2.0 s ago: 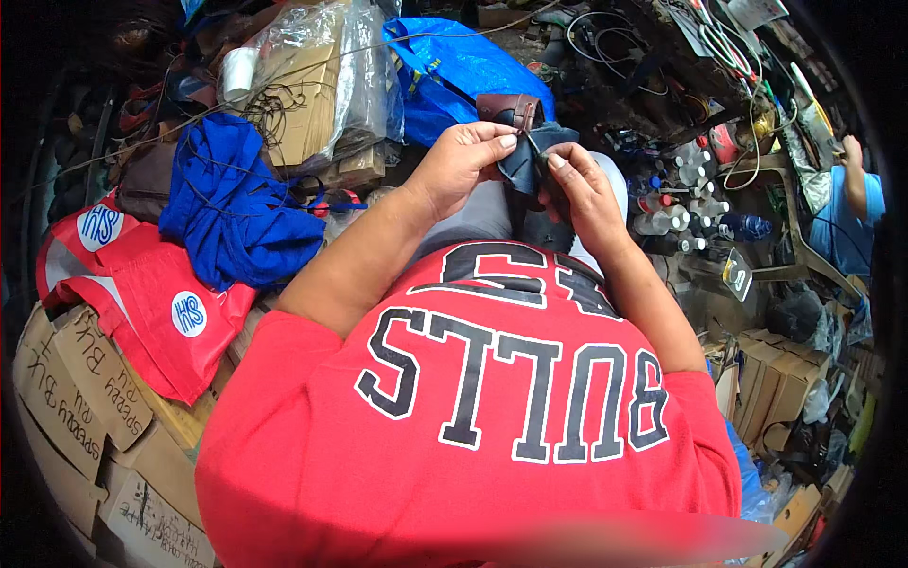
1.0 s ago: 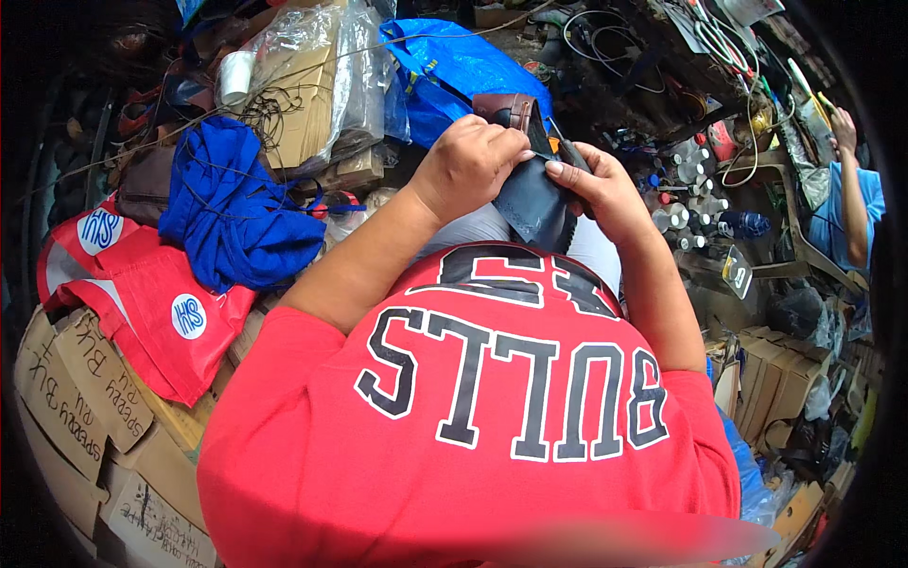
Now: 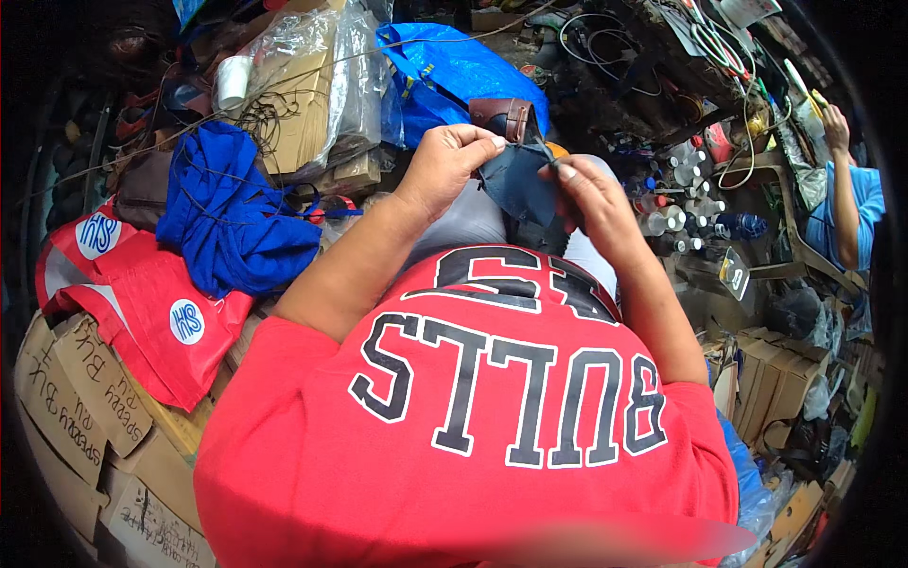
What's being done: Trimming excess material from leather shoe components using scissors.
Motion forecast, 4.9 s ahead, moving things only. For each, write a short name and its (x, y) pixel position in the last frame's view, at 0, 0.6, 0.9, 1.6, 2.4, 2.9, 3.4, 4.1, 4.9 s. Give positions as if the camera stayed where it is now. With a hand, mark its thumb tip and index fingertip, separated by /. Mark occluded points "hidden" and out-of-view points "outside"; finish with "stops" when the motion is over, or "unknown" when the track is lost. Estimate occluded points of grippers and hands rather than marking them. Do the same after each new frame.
dark blue leather piece: (519, 182) (518, 175) (524, 193) (509, 172) (518, 163) (516, 167) (521, 166) (531, 150) (528, 157)
dark-handled cutting tool: (560, 176) (539, 182) (569, 171) (558, 173) (532, 171) (558, 174) (542, 173) (564, 178) (545, 171)
left hand: (499, 143)/(507, 146) (501, 144)/(510, 150) (504, 155)/(517, 156) (494, 135)/(500, 129) (496, 135)/(509, 129) (492, 130)/(511, 132) (502, 143)/(518, 130) (505, 139)/(521, 129) (512, 149)/(521, 142)
right hand: (565, 167)/(544, 177) (543, 174)/(529, 192) (581, 147)/(550, 157) (559, 168)/(544, 170) (534, 168)/(525, 172) (568, 146)/(548, 153) (543, 166)/(534, 175) (575, 150)/(553, 154) (552, 162)/(540, 170)

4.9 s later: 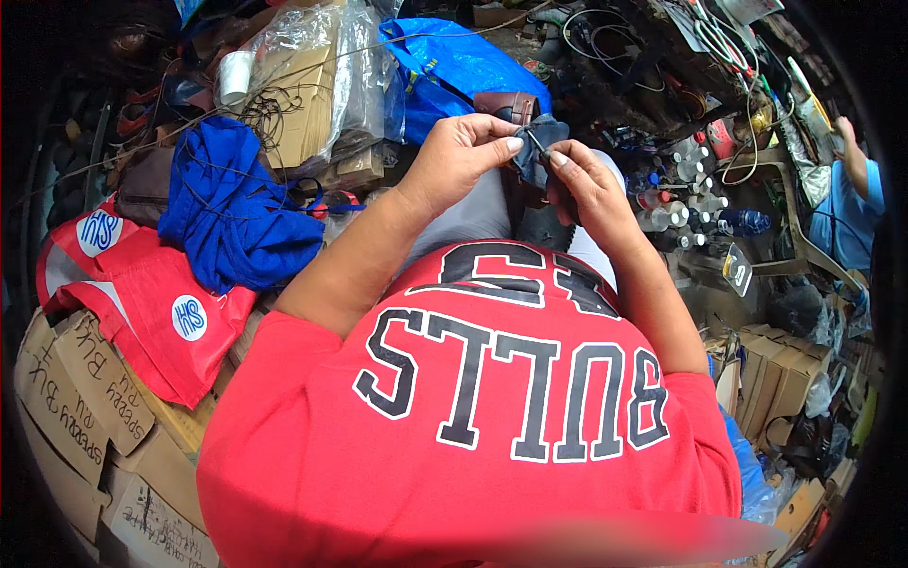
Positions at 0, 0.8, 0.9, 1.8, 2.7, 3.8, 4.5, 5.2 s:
dark blue leather piece: (533, 151) (536, 159) (536, 159) hidden (470, 180) stops
dark-handled cutting tool: (550, 165) (550, 168) (552, 167) (544, 160) (507, 170) (504, 167) (483, 173) (494, 169)
brown leather shoe: (512, 109) (512, 109) (512, 109) (514, 140) (509, 129) stops
left hand: (518, 142)/(526, 135) (517, 143)/(526, 141) (519, 144)/(529, 140) (449, 162)/(448, 168) (454, 152)/(446, 156) (425, 135)/(415, 142) (453, 145)/(455, 137) (443, 179)/(444, 170)
right hand: (557, 155)/(545, 164) (559, 161)/(547, 171) (559, 161)/(547, 171) (543, 134)/(521, 138) (502, 149)/(485, 156) (501, 143)/(486, 154) (479, 160)/(469, 164) (491, 152)/(475, 159)

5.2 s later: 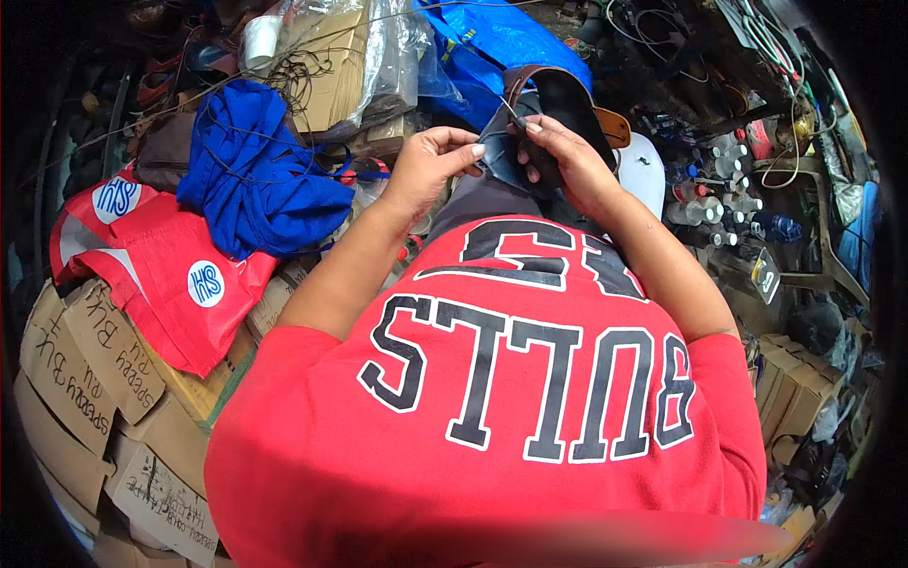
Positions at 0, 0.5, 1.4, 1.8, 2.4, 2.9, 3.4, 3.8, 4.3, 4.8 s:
dark blue leather piece: (504, 152) (515, 156) (524, 153) (527, 154) (536, 159) (537, 152) (553, 155) (547, 161) (542, 162) (535, 155)
dark-handled cutting tool: (533, 143) (530, 157) (539, 161) (538, 160) (587, 156) (551, 156) (603, 145) (584, 108) (592, 109) (558, 147)
left hand: (479, 150)/(481, 141) (488, 143)/(494, 137) (492, 142)/(501, 143) (499, 143)/(508, 143) (493, 142)/(505, 140) (503, 134)/(518, 133) (520, 128)/(537, 128) (527, 124)/(546, 126) (522, 131)/(523, 118) (521, 126)/(517, 116)
right hand: (532, 125)/(514, 132) (532, 156)/(528, 161) (549, 155)/(540, 161) (545, 156)/(541, 167) (584, 128)/(566, 138) (554, 154)/(548, 163) (614, 119)/(588, 125) (556, 131)/(565, 107) (571, 115)/(573, 106) (567, 147)/(555, 153)

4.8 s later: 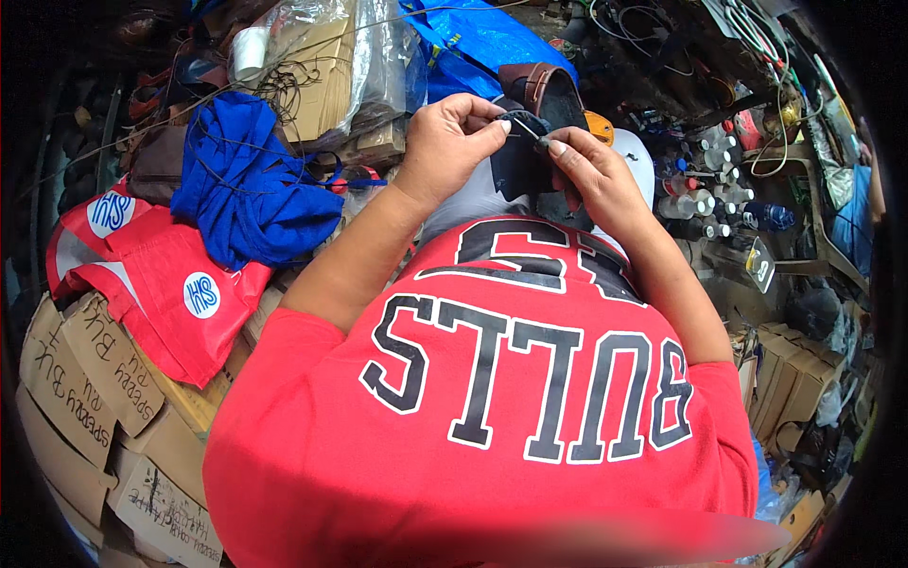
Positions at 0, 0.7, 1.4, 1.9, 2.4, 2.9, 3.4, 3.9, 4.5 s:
dark blue leather piece: (522, 155) (533, 147) (529, 154) (533, 155) (540, 153) (540, 155) (547, 147) stops
dark-handled cutting tool: (545, 146) (567, 149) (548, 142) (550, 140) (668, 100) (558, 142) (570, 157) (569, 136) (566, 135)
left hand: (507, 127)/(504, 117) (517, 110)/(524, 108) (509, 119)/(511, 109) (515, 125)/(517, 114) (511, 120)/(520, 121) (521, 120)/(529, 118) (529, 126)/(538, 118) (530, 110)/(534, 99) (531, 121)/(536, 112)
right hand: (554, 145)/(542, 152) (575, 128)/(548, 137) (558, 133)/(544, 143) (554, 134)/(543, 144) (684, 92)/(648, 83) (568, 139)/(554, 147) (573, 132)/(552, 145) (580, 128)/(560, 138) (576, 128)/(556, 138)

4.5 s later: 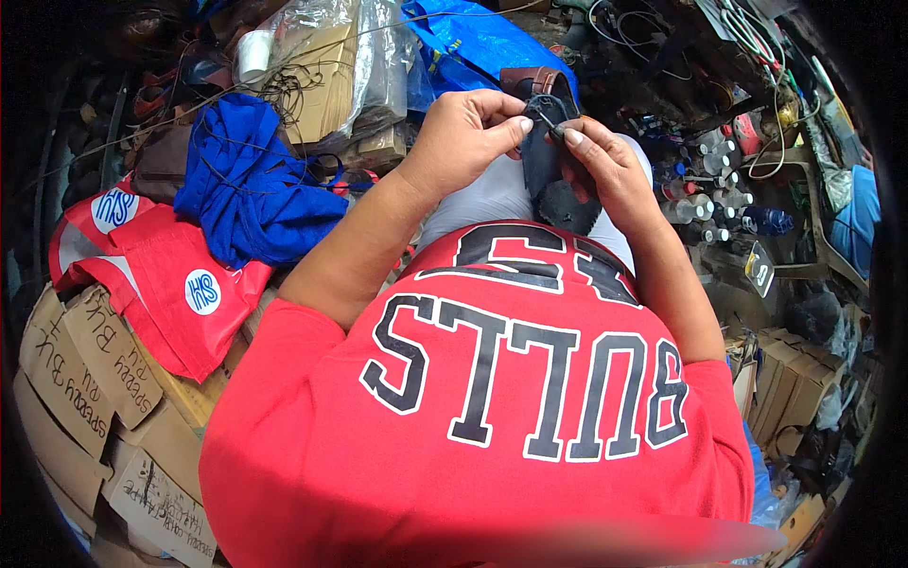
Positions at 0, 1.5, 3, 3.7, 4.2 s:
dark blue leather piece: (542, 149) (537, 179) (519, 153) (518, 160) (522, 174)
dark-handled cutting tool: (562, 138) (577, 119) (567, 133) (562, 134) (575, 161)
left hand: (528, 124)/(533, 116) (536, 138)/(540, 124) (519, 117)/(520, 102) (520, 119)/(525, 110) (520, 125)/(531, 116)
right hand: (571, 131)/(552, 141) (556, 139)/(560, 113) (574, 134)/(567, 134) (569, 135)/(562, 136) (585, 140)/(565, 145)

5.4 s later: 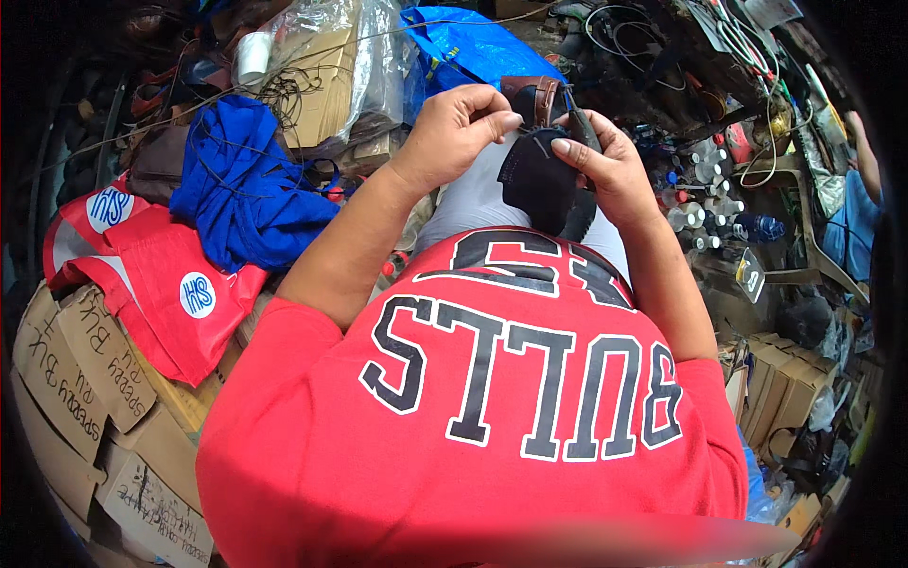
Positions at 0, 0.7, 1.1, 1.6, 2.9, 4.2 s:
dark blue leather piece: (538, 177) (532, 194) (553, 194) (546, 189) (525, 174) (534, 175)
dark-handled cutting tool: (580, 129) (557, 152) (592, 145) (596, 137) (594, 138) (616, 148)
left hand: (517, 119)/(509, 128) (524, 140)/(543, 92) (415, 94)/(402, 106) (396, 126)/(386, 113) (530, 138)/(535, 126) (527, 124)/(530, 123)
right hand: (558, 142)/(557, 127) (538, 180)/(542, 161) (570, 170)/(571, 146) (574, 154)/(573, 141) (592, 137)/(576, 128) (629, 134)/(602, 120)

